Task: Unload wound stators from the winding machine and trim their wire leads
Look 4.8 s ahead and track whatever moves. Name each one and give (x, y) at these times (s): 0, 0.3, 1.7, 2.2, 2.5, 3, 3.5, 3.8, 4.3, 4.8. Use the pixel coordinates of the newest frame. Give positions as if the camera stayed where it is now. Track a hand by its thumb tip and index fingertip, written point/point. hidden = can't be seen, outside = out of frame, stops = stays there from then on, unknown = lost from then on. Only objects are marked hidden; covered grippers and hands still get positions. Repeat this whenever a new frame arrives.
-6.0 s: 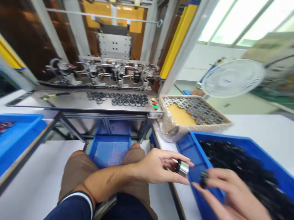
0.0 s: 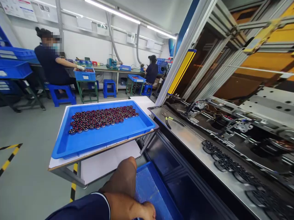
green and black wire cutters: (169, 120) (169, 120) (169, 120) (175, 119) (177, 124) (195, 100) (195, 97) (192, 100) (195, 99) (226, 108)

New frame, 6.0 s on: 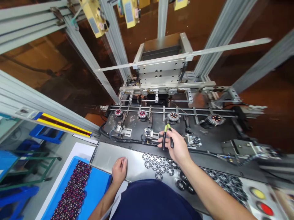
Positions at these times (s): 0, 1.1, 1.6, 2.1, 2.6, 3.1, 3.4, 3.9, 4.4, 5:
green and black wire cutters: (167, 131) (219, 139) (220, 136) (211, 164) (130, 160) (132, 164) stops
red wound stator: (119, 112) (119, 112) (119, 112) (119, 112) (119, 112) (119, 112) (119, 113) (122, 114) (118, 131) (112, 158)
red wound stator: (142, 114) (142, 114) (142, 114) (142, 114) (142, 114) (142, 114) (143, 114) (144, 115) (141, 113) (117, 158)
left hand: (126, 159)/(126, 158) (127, 160)/(126, 159) (127, 160)/(126, 159) (127, 160)/(127, 160) (127, 165)/(130, 172) (121, 166)/(119, 165) (115, 117)/(115, 110) (121, 115)/(121, 111) unknown
right hand: (165, 130)/(164, 128) (221, 140)/(214, 136) (223, 135)/(217, 134) (208, 167)/(195, 155) (124, 168)/(128, 161) (140, 145)/(137, 140) (145, 116)/(141, 113) (142, 119)/(141, 115) (138, 118)/(139, 119) (114, 167)/(113, 162)

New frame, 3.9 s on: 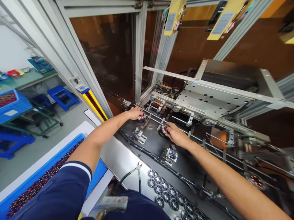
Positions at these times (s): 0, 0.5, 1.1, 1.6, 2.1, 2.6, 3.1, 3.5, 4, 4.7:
red wound stator: (142, 116) (132, 131) (116, 154) hidden hidden hidden hidden (116, 155) stops
red wound stator: (165, 130) (168, 129) (122, 158) stops
copper wound stator: (201, 149) (201, 149) (201, 149) (201, 149) (201, 149) (201, 149) (183, 158) (108, 166) (111, 161) (112, 161)
copper wound stator: (255, 181) (255, 181) (256, 180) (256, 180) (246, 174) (243, 173) (249, 176) (149, 178) (119, 170) (119, 170)
right hand: (163, 132)/(162, 128) (165, 132)/(165, 133) (116, 164)/(117, 159) (250, 179)/(240, 173) (246, 178)/(246, 172) (242, 175)/(243, 172) (252, 166)/(256, 169) (151, 179)/(149, 178) (140, 193)/(138, 187) outside

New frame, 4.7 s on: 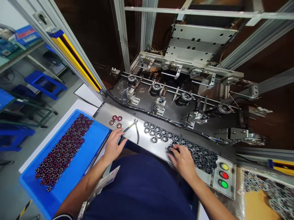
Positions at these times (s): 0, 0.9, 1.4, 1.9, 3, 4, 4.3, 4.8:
black unwound stator: (170, 149) (147, 136) (142, 137) (131, 78) stops
black unwound stator: hidden hidden hidden hidden hidden (169, 146) (162, 144) (156, 139)
left hand: (126, 137)/(125, 134) (141, 133)/(146, 131) (140, 143)/(145, 131) (123, 121)/(122, 115) (124, 121)/(123, 117) (150, 146)/(149, 141) (161, 143)/(164, 135) (157, 142)/(157, 133)
right hand: (170, 151)/(169, 148) (148, 138)/(143, 134) (141, 137)/(144, 147) (129, 74)/(131, 76) (138, 68)/(137, 67) (167, 146)/(165, 148) (163, 147)/(161, 139) (160, 137)/(154, 143)

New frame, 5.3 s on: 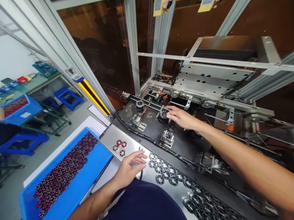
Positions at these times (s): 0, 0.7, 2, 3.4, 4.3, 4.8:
black unwound stator: (189, 205) (189, 205) (181, 206) (157, 200) (198, 130) (198, 130)
left hand: (145, 163)/(145, 152) (143, 158)/(142, 151) (158, 204)/(159, 191) (156, 207)/(164, 187) (159, 177)/(157, 170) (158, 184)/(157, 176)
right hand: (165, 115)/(166, 122) (161, 115)/(162, 114) (178, 206)/(176, 203) (161, 211)/outside (199, 129)/(200, 134) (193, 127)/(196, 127)

